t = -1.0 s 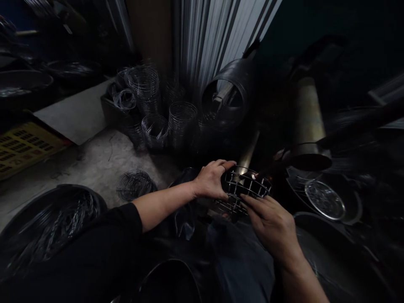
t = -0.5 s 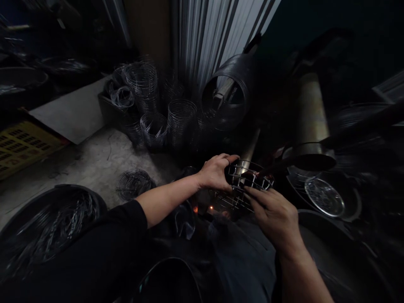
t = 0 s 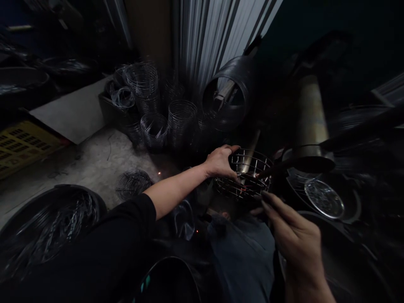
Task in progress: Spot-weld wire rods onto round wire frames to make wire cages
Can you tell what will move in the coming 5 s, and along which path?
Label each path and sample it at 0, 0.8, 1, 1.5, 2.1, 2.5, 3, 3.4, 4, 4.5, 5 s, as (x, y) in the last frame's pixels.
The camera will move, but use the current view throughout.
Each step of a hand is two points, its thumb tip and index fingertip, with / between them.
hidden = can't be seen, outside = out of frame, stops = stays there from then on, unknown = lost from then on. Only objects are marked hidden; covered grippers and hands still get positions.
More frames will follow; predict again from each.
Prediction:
round wire cage: (247, 175) (245, 169) (244, 174) (221, 201) (232, 205) (231, 212) (237, 200) (243, 191) (245, 181) (245, 177) (229, 199)
left hand: (241, 182)/(241, 148) (237, 183)/(228, 167) (232, 189)/(225, 167) (208, 206)/(207, 177) (215, 210)/(215, 176) (215, 217)/(220, 181) (222, 211)/(223, 174) (227, 199)/(227, 164) (231, 190)/(228, 158) (230, 187)/(220, 147) (208, 204)/(210, 170)
right hand: (264, 206)/(265, 192) (259, 302)/(246, 292) outside/(250, 289) outside outside (236, 227)/(230, 217) (244, 220)/(236, 212) (251, 204)/(244, 198) (255, 189)/(250, 181) (249, 217)/(247, 207) (231, 242)/(224, 233)

